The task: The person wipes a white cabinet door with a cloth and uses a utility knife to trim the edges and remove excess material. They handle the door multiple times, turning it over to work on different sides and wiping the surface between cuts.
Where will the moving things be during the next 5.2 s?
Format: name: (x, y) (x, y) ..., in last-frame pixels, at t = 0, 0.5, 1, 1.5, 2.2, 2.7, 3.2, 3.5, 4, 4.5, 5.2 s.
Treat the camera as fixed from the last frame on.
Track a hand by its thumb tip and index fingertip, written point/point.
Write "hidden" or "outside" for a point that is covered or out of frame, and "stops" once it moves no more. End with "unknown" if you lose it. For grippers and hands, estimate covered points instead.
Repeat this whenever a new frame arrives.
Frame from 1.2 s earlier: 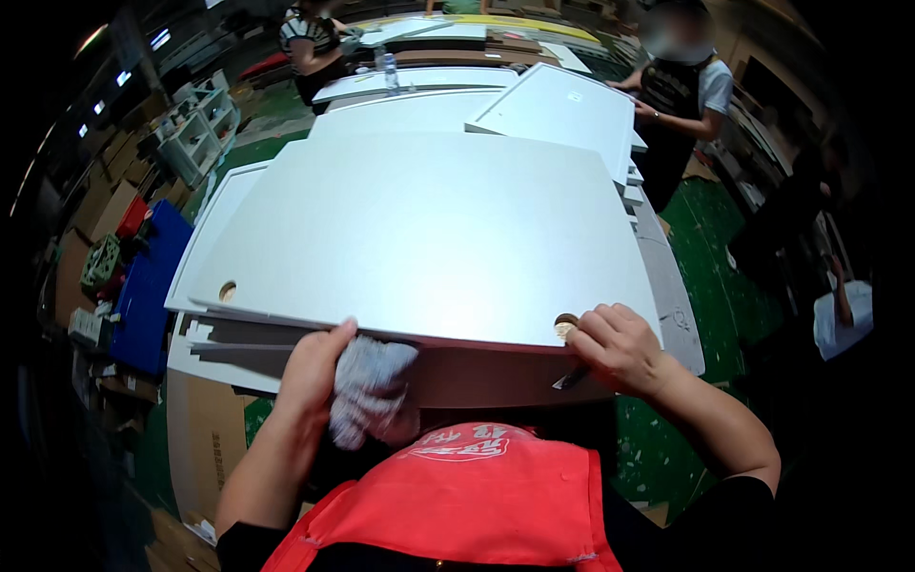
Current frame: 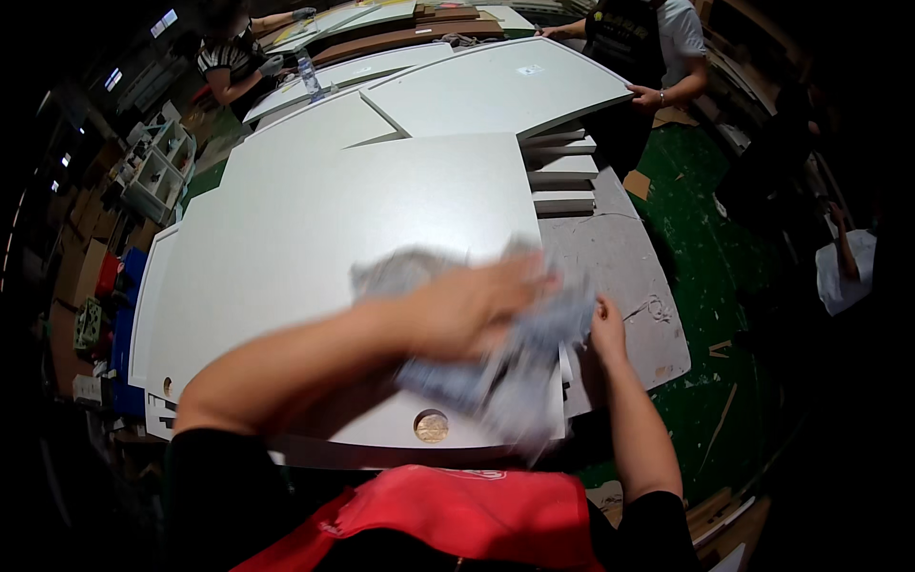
frayed blue-grey cloth: (493, 343) (303, 343) (302, 339) (295, 411) (184, 403) (160, 427) (182, 461) (166, 458) (171, 419) (183, 416) (180, 415)
metal utility knife blade: hidden (509, 128) (531, 429) (483, 427) (416, 420) (301, 404) (161, 388) (165, 345) (166, 330) (169, 294) (212, 190)
left hand: (499, 326)/(541, 293) (271, 298)/(270, 258) (276, 290)/(277, 248) (288, 413)/(307, 382) (151, 391)/(146, 367) (140, 423)/(136, 404) (164, 457)/(162, 442) (167, 463)/(162, 446) (174, 453)/(167, 428) (180, 456)/(177, 428) (172, 443)/(175, 429)
right hand: (583, 300)/(586, 294) (526, 137)/(503, 125) (576, 425)/(539, 423) (618, 433)/(618, 401) (414, 445)/(426, 410) (299, 430)/(309, 401) (171, 401)/(161, 380) (171, 349)/(168, 345) (173, 334)/(169, 331) (174, 295)/(172, 294) (215, 187)/(220, 184)

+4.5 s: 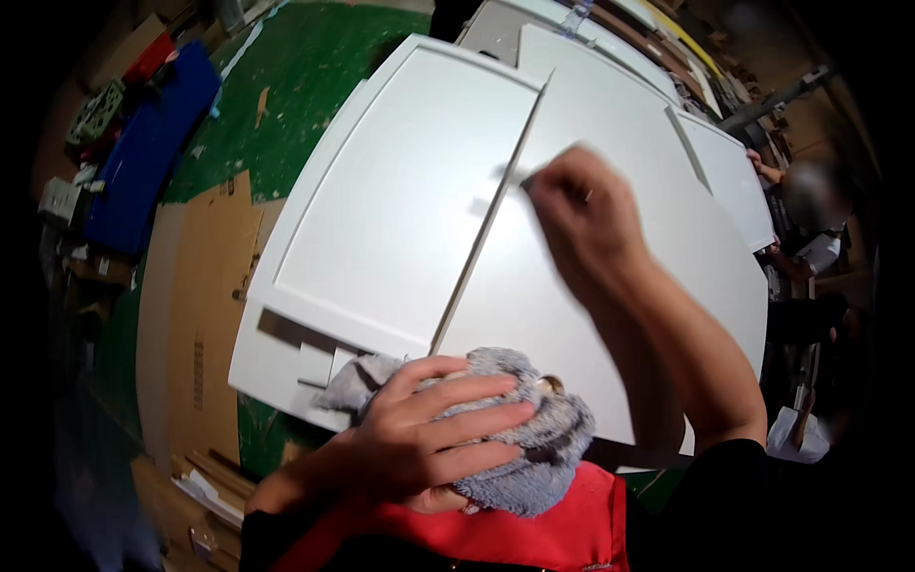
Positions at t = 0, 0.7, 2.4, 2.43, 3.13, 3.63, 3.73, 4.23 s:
frayed blue-grey cloth: (500, 426) (485, 420) (702, 259) (713, 279) (287, 333) (198, 432) (196, 407) (132, 259)
metal utility knife blade: (518, 179) (553, 68) (733, 424) (725, 424) (736, 386) (747, 338) (739, 337) (562, 154)
left hand: (470, 493)/(497, 451) (492, 483)/(478, 451) (727, 236)/(729, 234) (740, 258)/(742, 254) (235, 305)/(222, 271) (158, 400)/(155, 391) (157, 371)/(158, 359) (116, 265)/(121, 260)
right hand: (543, 198)/(545, 194) (568, 75)/(569, 75) (733, 420)/(732, 420) (724, 420)/(723, 420) (704, 380)/(704, 375) (734, 344)/(732, 335) (723, 337)/(721, 332) (508, 168)/(517, 154)

